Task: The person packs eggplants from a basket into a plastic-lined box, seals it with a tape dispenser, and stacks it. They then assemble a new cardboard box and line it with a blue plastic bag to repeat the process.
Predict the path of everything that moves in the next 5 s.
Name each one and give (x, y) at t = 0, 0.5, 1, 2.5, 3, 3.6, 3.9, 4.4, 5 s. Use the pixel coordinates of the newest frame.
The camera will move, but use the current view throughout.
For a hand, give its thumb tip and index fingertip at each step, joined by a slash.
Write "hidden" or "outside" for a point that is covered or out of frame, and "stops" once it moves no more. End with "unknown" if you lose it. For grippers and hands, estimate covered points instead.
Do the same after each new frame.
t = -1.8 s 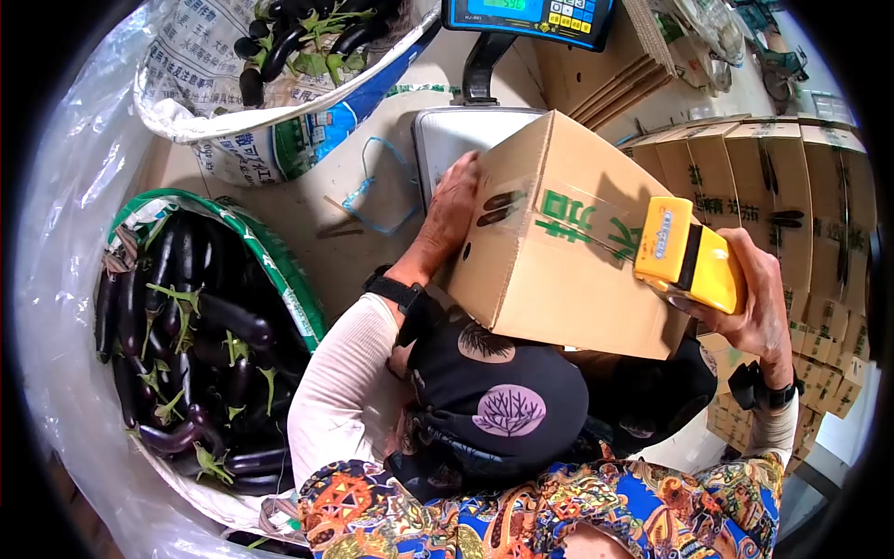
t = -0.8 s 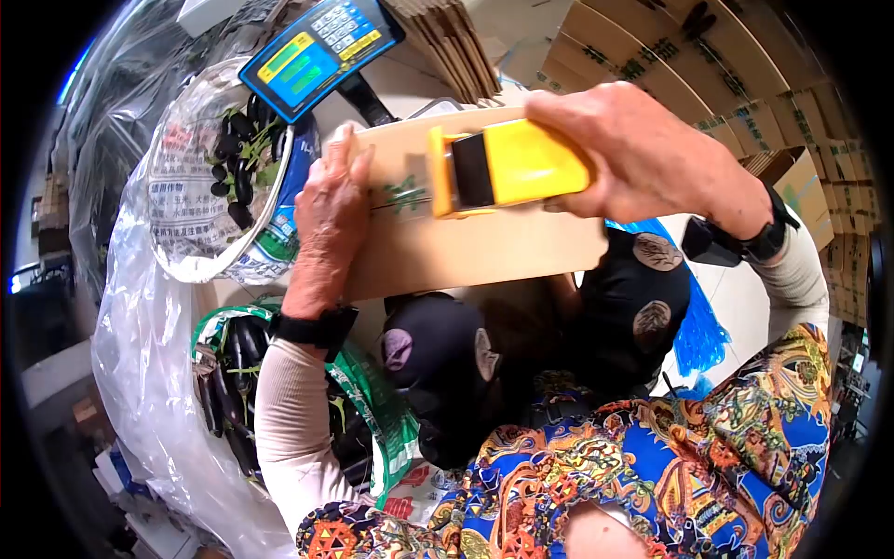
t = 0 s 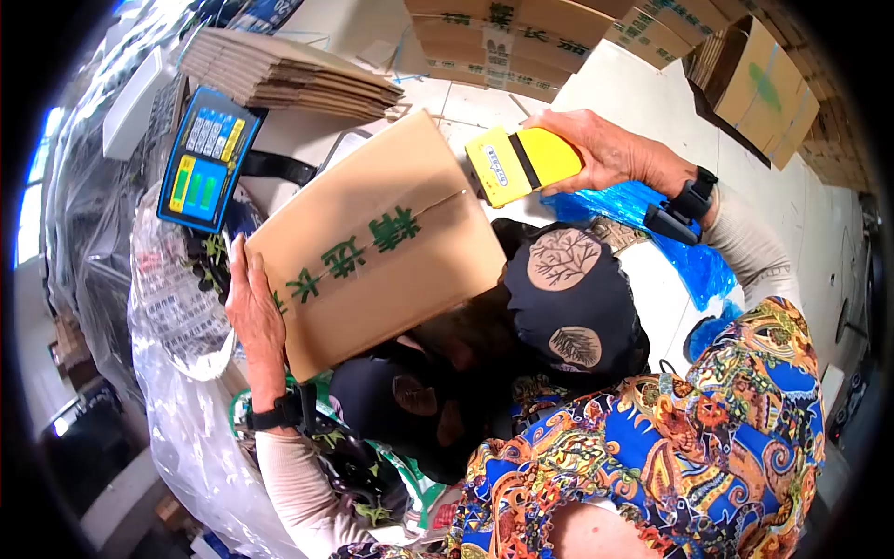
cardboard box with green lettering: (374, 249) (385, 242) (390, 237) (358, 263) (334, 310) (346, 254) (364, 238) (358, 243) (408, 247)
yellow tape dispenser: (522, 164) (541, 177) (522, 161) (500, 151) stops
left hand: (257, 257)/(239, 233) (246, 261)/(234, 240) (248, 259)/(233, 239) (214, 315)/(238, 301) (228, 290)/(248, 277) (291, 268)/(293, 255) (301, 282)/(300, 275) (330, 260)/(302, 266) (339, 269)/(320, 251)
right hand: (549, 188)/(528, 137) (577, 183)/(563, 155) (523, 172)/(529, 152) (419, 147)/(410, 168) (325, 263)/(278, 213) (351, 200)/(356, 149) (392, 151)/(400, 151) (391, 174)/(403, 156) (471, 104)/(478, 97)

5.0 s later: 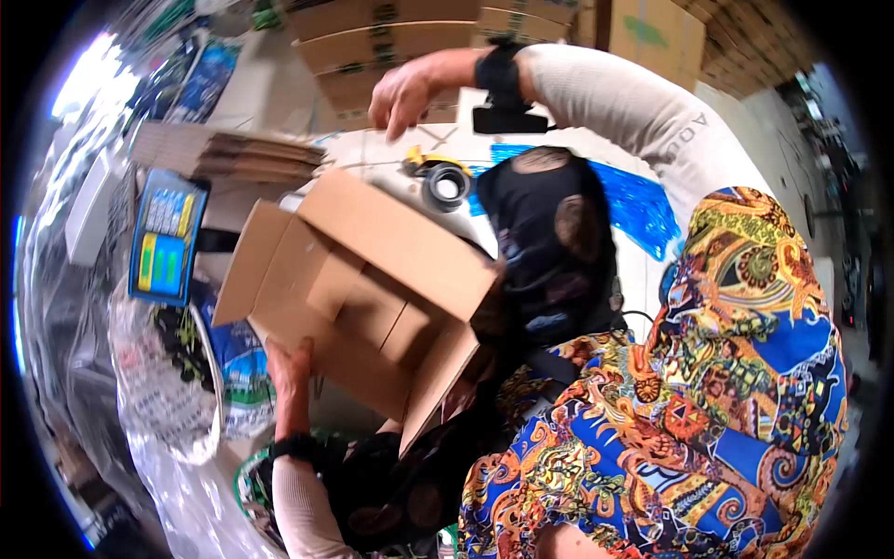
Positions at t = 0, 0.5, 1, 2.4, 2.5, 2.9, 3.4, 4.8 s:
cardboard box with green lettering: (363, 300) (339, 318) (330, 329) stops
blue plastic bag: hidden hidden (600, 205) (144, 273) (123, 322) (117, 356) (317, 320) (404, 336)
left hand: (305, 337)/(284, 323) (290, 362)/(277, 355) (247, 377)/(237, 368) (46, 366)/(48, 310) unknown
right hand: (390, 141)/(397, 134) (576, 197)/(578, 190) (553, 199)/(553, 191) (413, 260)/(362, 207) (378, 249)/(356, 223) (292, 366)/(294, 353) (358, 363)/(359, 321) (501, 187)/(485, 187)

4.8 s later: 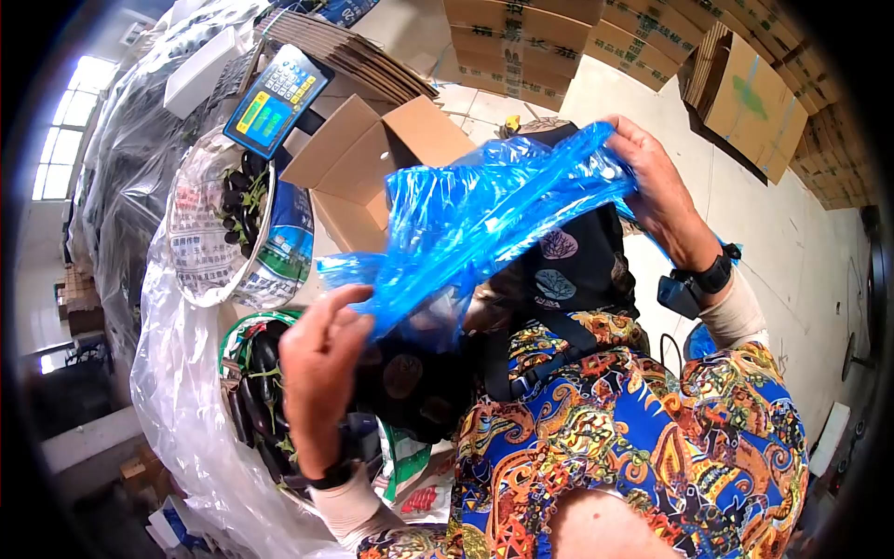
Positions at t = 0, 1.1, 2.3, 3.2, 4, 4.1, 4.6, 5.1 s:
blue plastic bag: (468, 224) (413, 257) (365, 186) (442, 247) (401, 210) (392, 207) (384, 210) (378, 220)
left hand: (366, 321)/(362, 297) (341, 238)/(324, 201) (234, 210)/(243, 211) (342, 277)/(344, 272) (367, 270)/(367, 255) (346, 268)/(342, 254) (388, 363)/(390, 347) (283, 316)/(280, 297)
right hand: (599, 136)/(584, 132) (399, 117)/(394, 142) (452, 27)/(448, 35) (541, 159)/(543, 161) (475, 163)/(460, 157) (490, 147)/(466, 141) (528, 148)/(511, 140) (509, 149)/(505, 144)

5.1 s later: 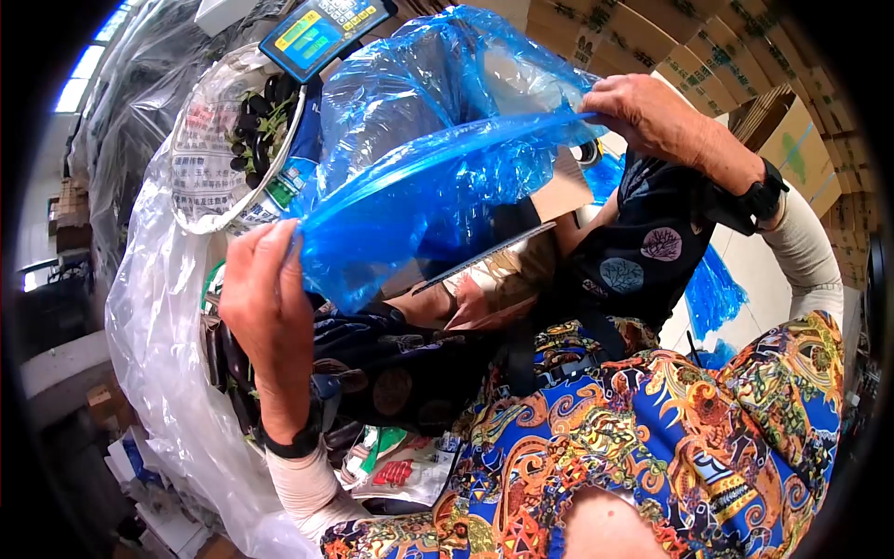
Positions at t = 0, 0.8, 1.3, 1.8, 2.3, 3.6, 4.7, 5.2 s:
blue plastic bag: (440, 154) (457, 184) (429, 196) (443, 192) (455, 193) (478, 176) (465, 172) (469, 137)
left hand: (297, 248)/(298, 224) (398, 348)/(399, 338) (302, 299)/(299, 272) (358, 241)/(372, 232) (393, 263)/(396, 260) (404, 251)/(403, 244) (337, 131)/(334, 116) (351, 154)/(353, 140)
right hand: (591, 120)/(586, 113) (634, 215)/(631, 211) (605, 182)/(605, 181) (592, 164)/(577, 161) (577, 171)/(577, 169) (579, 85)/(579, 88) (534, 82)/(504, 67) outside/(527, 5)

